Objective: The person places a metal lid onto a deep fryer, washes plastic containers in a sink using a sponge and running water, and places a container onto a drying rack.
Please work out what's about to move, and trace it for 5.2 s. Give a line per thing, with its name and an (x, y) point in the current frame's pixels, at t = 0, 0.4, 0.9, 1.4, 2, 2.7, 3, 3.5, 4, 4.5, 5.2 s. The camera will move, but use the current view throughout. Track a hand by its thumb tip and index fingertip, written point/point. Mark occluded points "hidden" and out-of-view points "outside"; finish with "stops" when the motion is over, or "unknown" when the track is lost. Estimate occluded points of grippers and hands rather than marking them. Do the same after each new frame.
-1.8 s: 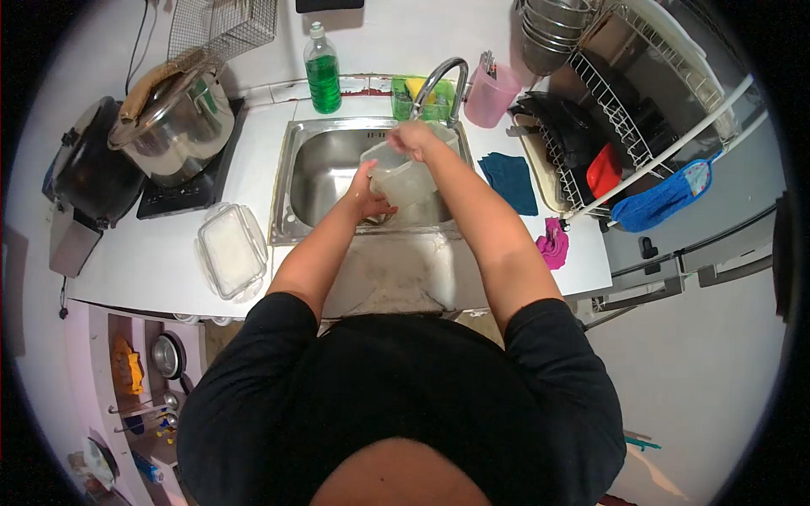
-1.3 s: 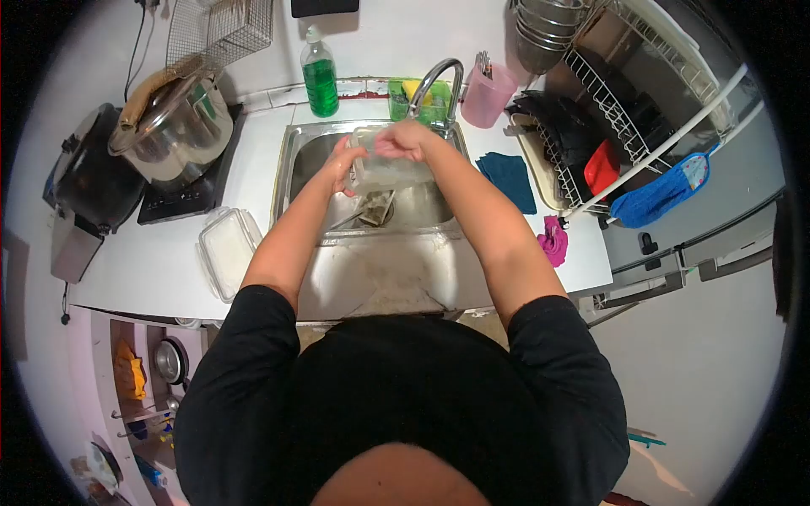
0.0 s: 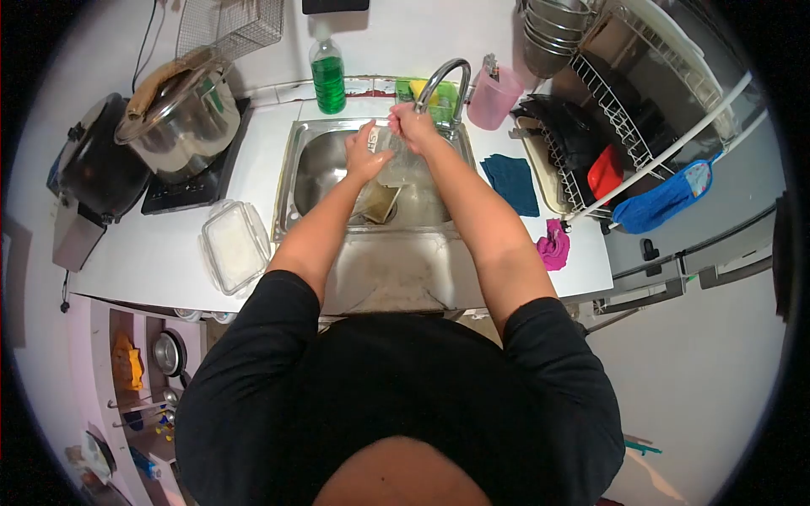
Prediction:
clear rectangular plastic container: (400, 154) (410, 158) (388, 169) (375, 164) (415, 164) (354, 152) (407, 172) (474, 157) (635, 91) (618, 46) (615, 46)
left hand: (394, 155)/(378, 125) (385, 149)/(400, 157) (366, 160)/(371, 173) (350, 168)/(337, 147) (415, 158)/(387, 149) (349, 193)/(378, 156) (414, 232)/(431, 194) (464, 232)/(486, 219) (390, 239)/(390, 210) (310, 272)/(294, 251) (229, 253)/(206, 241)
right hand: (404, 103)/(398, 106) (410, 115)/(406, 115) (393, 128)/(389, 133) (408, 142)/(409, 147) (401, 126)/(396, 127) (409, 174)/(416, 175) (435, 183)/(428, 191) (503, 180)/(497, 171) (663, 115)/(653, 111) (648, 39)/(641, 65) (561, 93)/(558, 95)

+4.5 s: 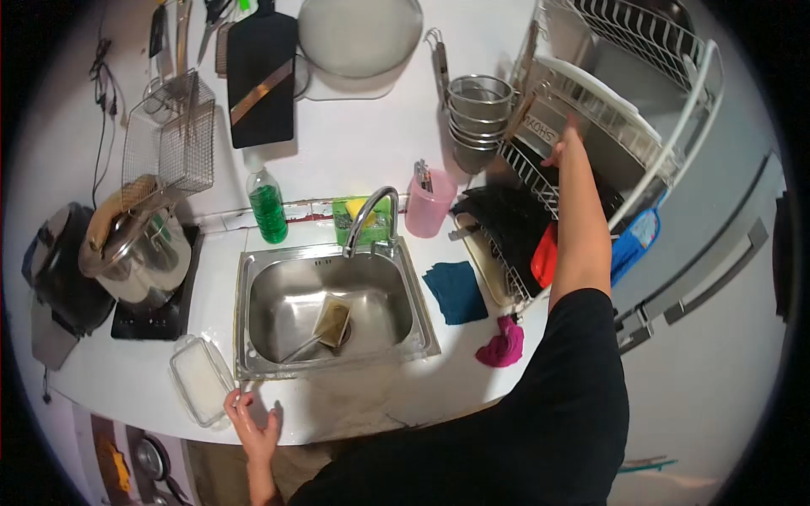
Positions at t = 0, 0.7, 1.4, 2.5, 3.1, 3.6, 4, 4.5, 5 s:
clear rectangular plastic container: (544, 124) (540, 130) (534, 137) stops
clear plastic lid with blue seal: (202, 379) (202, 379) (246, 350) (328, 306) (343, 313) (344, 307) (353, 317) (341, 317) (321, 319)
left hand: (274, 414)/(255, 398) (199, 397)/(176, 386) (225, 354)/(214, 344) (318, 293)/(315, 289) (333, 286)/(335, 277) (316, 282)/(334, 279) (330, 284)/(346, 279) (327, 293)/(339, 292) (307, 295)/(318, 291)
right hand: (574, 107)/(571, 135) (490, 196)/(488, 197) (363, 261)/(363, 264) (343, 277)/(340, 281) (336, 256)/(332, 258) (327, 266)/(323, 271) (328, 270)/(325, 277) (340, 268)/(342, 272) (327, 270)/(325, 274)

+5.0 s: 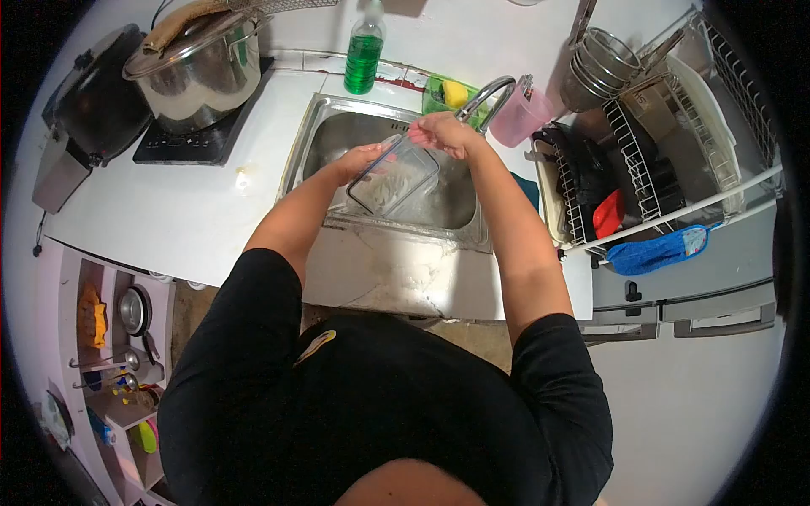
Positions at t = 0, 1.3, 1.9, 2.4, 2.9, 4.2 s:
clear plastic lid with blue seal: (394, 176) (436, 161) (430, 156) (425, 162) (426, 178) (385, 142)
left hand: (387, 147)/(396, 149) (417, 155)/(425, 143) (412, 150)/(421, 139) (407, 155)/(420, 154) (401, 141)/(421, 144) (331, 130)/(359, 128)
right hand: (423, 127)/(416, 132) (426, 139)/(427, 140) (423, 132)/(425, 132) (410, 153)/(406, 154) (431, 127)/(427, 133) (426, 150)/(432, 143)

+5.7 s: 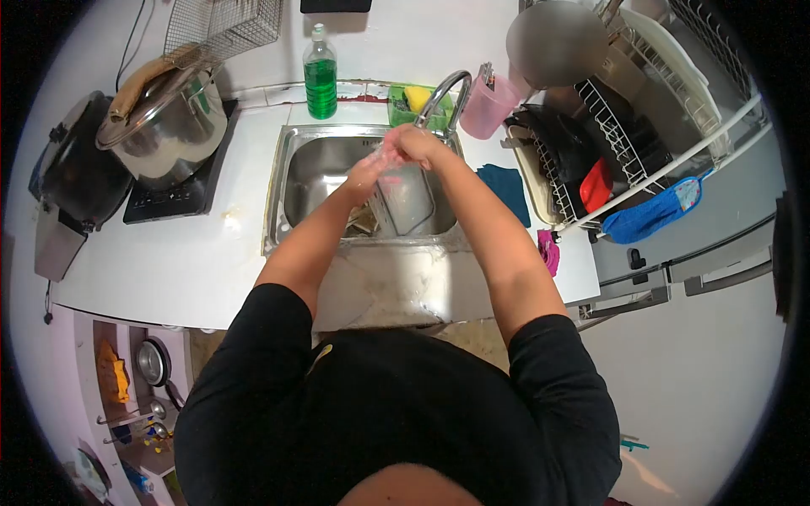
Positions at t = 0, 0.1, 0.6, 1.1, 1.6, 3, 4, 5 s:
clear plastic lid with blue seal: (402, 196) (400, 195) (364, 171) (356, 176) (462, 163) (639, 130) (644, 135) (644, 135)
small metal ladle: (340, 226) (340, 226) (340, 226) (340, 226) (340, 226) (340, 226) (347, 192) (335, 185)
left hand: (393, 162)/(397, 152) (396, 162)/(401, 151) (361, 149)/(362, 133) (346, 167)/(341, 161) (388, 193)/(374, 168) (291, 201)/(289, 193) (337, 195)/(335, 201) (322, 203)/(323, 198)
right hand: (395, 141)/(389, 144) (400, 136)/(394, 137) (434, 152)/(429, 142) (401, 184)/(401, 147) (512, 180)/(510, 159) (669, 143)/(673, 140) (412, 105)/(416, 104) (421, 96)/(427, 97)

